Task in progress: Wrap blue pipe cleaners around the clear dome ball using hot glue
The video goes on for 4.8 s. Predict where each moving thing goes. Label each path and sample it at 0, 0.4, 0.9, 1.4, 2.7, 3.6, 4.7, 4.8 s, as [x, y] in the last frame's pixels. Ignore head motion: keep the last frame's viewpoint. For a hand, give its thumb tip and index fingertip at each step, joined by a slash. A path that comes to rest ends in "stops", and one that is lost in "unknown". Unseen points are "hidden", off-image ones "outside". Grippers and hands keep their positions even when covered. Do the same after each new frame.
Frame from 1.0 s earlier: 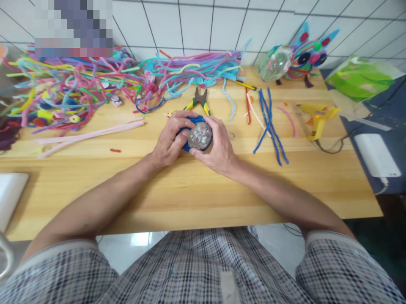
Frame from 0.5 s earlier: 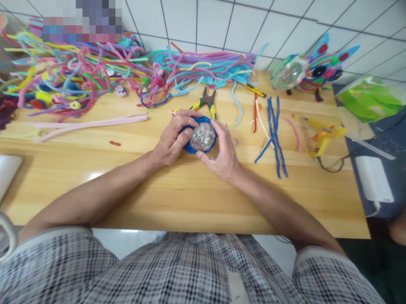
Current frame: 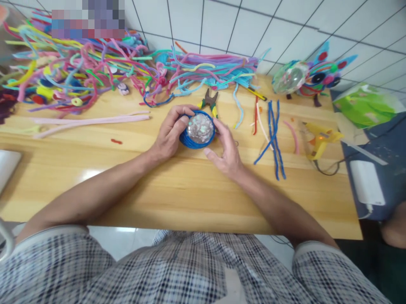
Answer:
clear dome ball with blue pipe cleaner base: [199, 130] [199, 133] [200, 133] [199, 133] [199, 140] stops
left hand: [188, 118]/[193, 116] [187, 115]/[190, 116] [190, 115]/[195, 119] [205, 142]/[194, 116] [200, 157]/[198, 125] [200, 161]/[201, 128] [199, 154]/[198, 124] [199, 153]/[198, 124]
right hand: [202, 152]/[211, 120] [202, 152]/[214, 120] [201, 151]/[213, 124] [199, 149]/[210, 125] [202, 154]/[211, 130] [200, 158]/[210, 125] [207, 148]/[213, 123] [230, 132]/[233, 118]

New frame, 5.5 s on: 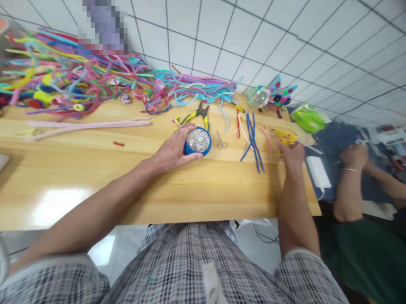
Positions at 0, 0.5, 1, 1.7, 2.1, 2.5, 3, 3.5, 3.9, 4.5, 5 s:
yellow hot glue gun: [277, 135] [268, 131] [231, 147] [227, 150] [225, 151] [227, 151] [228, 151] [230, 150] [231, 150] [228, 151] [228, 151]

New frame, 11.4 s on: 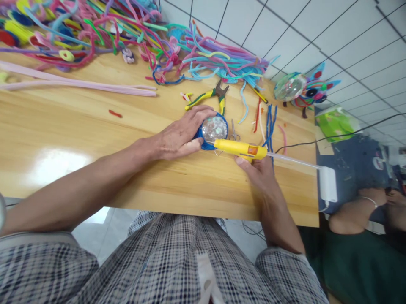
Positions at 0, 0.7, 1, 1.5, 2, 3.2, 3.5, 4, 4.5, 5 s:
yellow hot glue gun: [242, 150] [243, 150] [244, 151] [243, 150] [244, 150] [246, 147] [251, 145] [319, 138] [305, 140] [308, 141]
left hand: [205, 148]/[220, 117] [205, 147]/[220, 117] [205, 146]/[219, 117] [205, 147]/[219, 117] [206, 147]/[219, 117] [205, 142]/[217, 115] [205, 142]/[216, 115] [201, 144]/[214, 113] [199, 143]/[213, 110] [201, 140]/[211, 112]
right hand: [232, 158]/[238, 158] [231, 158]/[238, 158] [232, 159]/[240, 159] [232, 158]/[239, 162] [233, 158]/[240, 160] [236, 157]/[240, 156] [243, 156]/[246, 158] [309, 137]/[304, 142] [294, 154]/[301, 155] [267, 151]/[265, 150]

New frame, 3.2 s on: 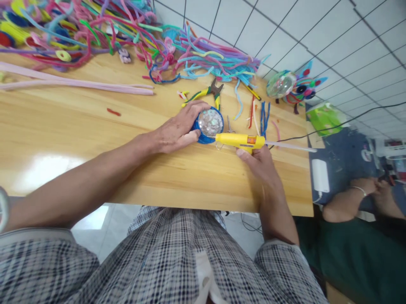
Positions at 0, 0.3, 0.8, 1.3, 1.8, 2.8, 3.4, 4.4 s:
yellow hot glue gun: [242, 141] [246, 139] [310, 131] [298, 135] stops
left hand: [202, 137]/[213, 110] [202, 136]/[212, 111] [198, 139]/[210, 108] [196, 138]/[209, 106] [198, 135]/[207, 108] stops
right hand: [232, 150]/[236, 150] [239, 149]/[242, 152] [300, 131]/[296, 136] [288, 148]/[294, 149] [262, 145]/[260, 144] [227, 129]/[231, 133] [230, 132]/[233, 133] unknown

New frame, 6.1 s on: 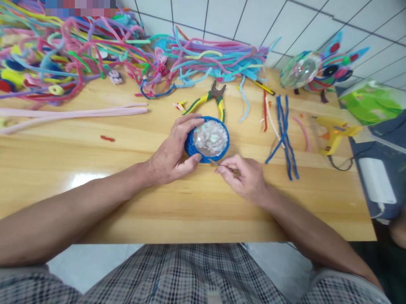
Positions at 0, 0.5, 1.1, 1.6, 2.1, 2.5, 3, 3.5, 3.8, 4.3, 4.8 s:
small metal scissors: [220, 165] [223, 163] [226, 159] [233, 158] [233, 160] stops
right hand: [220, 167]/[220, 170] [221, 165]/[221, 168] [223, 161]/[224, 164] [216, 155]/[225, 137] [214, 157]/[225, 134] [214, 158]/[226, 134] [211, 160]/[224, 134] stops

